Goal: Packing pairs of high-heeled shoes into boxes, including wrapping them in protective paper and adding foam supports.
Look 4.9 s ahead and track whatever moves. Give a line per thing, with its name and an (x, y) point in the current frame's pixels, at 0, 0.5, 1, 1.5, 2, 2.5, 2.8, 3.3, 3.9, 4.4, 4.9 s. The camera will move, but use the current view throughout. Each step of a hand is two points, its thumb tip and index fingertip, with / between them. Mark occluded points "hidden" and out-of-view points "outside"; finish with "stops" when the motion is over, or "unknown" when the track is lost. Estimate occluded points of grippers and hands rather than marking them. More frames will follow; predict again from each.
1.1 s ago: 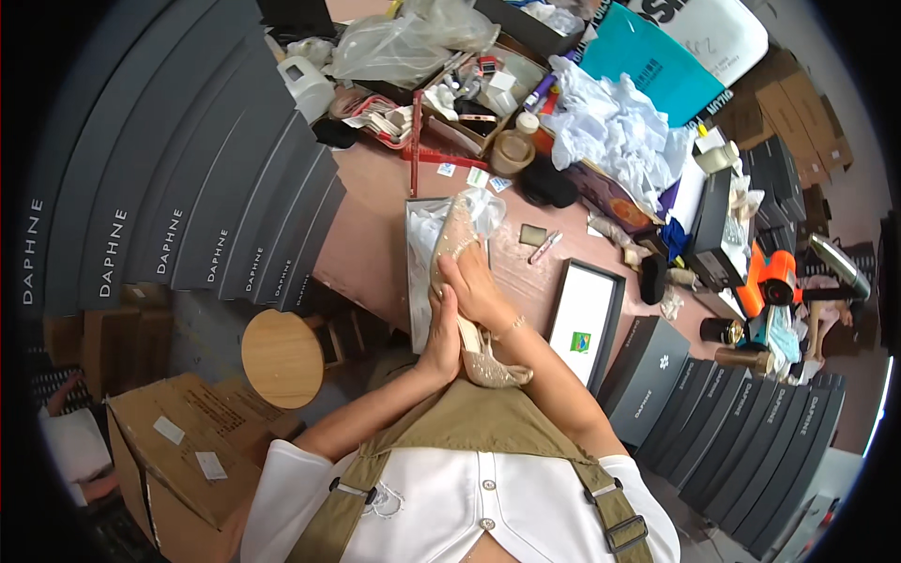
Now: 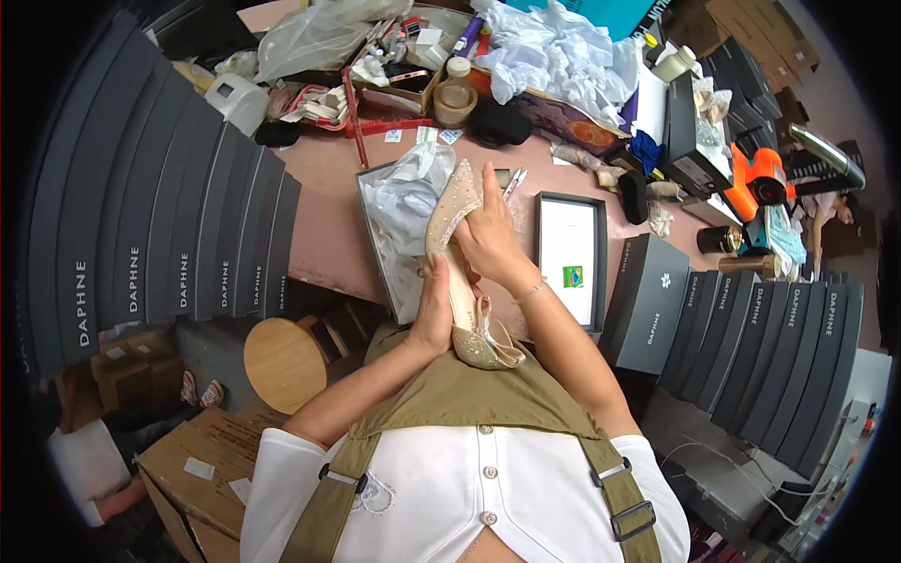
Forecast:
gold glitter high-heeled shoe: (459, 267) (436, 252) (385, 244) (379, 238) (446, 204) (464, 207) (447, 208) (433, 145) (438, 177) (403, 180) (394, 166)
black shoe brush: (633, 197) (633, 197) (633, 197) (633, 197) (633, 197) (633, 197) (633, 197) (617, 197) (524, 234) (516, 227) (511, 229)
left hand: (431, 253)/(460, 254) (417, 243)/(447, 245) (381, 222)/(419, 220) (371, 224)/(416, 230) (414, 188)/(444, 184) (428, 196)/(444, 182) (456, 192)/(456, 168) (450, 130)/(463, 132) (446, 149)/(459, 142) (382, 156)/(430, 140) (375, 156)/(428, 142)
right hand: (455, 220)/(453, 197) (509, 260)/(492, 235) (421, 329)/(411, 303) (417, 352)/(403, 335) (493, 276)/(501, 225) (551, 252)/(515, 242) (518, 252)/(490, 241) (621, 203)/(631, 200) (548, 262)/(534, 236) (531, 264)/(510, 228) (520, 238)/(527, 209)

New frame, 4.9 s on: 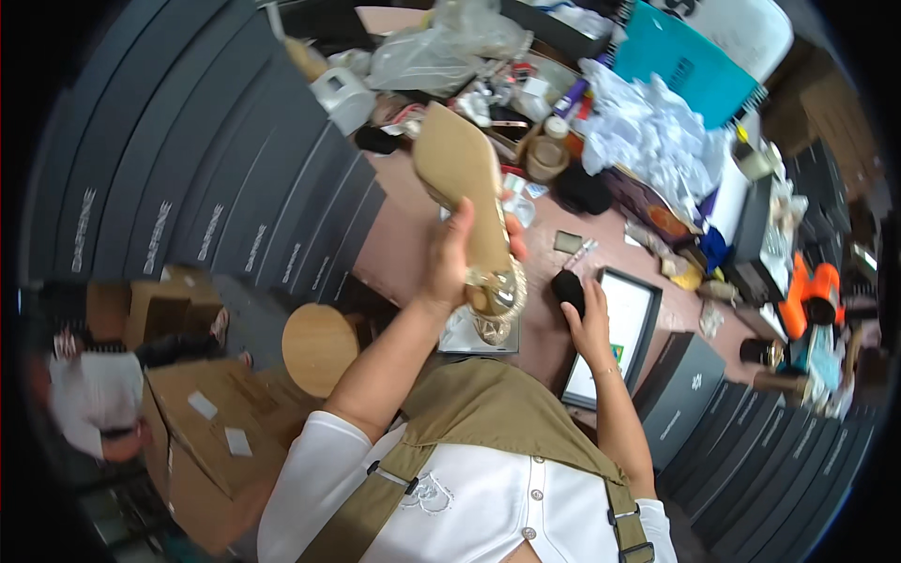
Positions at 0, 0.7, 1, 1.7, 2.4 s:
gold glitter high-heeled shoe: (474, 211) (624, 320) (604, 329) (604, 329) (610, 338)
gold glitter high-heeled shoe: (493, 329) (493, 329) (481, 296) (653, 344) (673, 391)
black shoe brush: (567, 293) (545, 303) stops
white wrapping tissue paper: (517, 207) (486, 240) (491, 225) (477, 257) (491, 240)
left hand: (459, 200)/(510, 197) (475, 286)/(480, 261) (465, 232)/(462, 224) (453, 296)/(455, 286) (596, 341)/(607, 345)
right hand: (573, 304)/(587, 279) (603, 369)/(619, 364) (491, 347)/(501, 316) (672, 417)/(655, 381) (687, 452)/(673, 422)

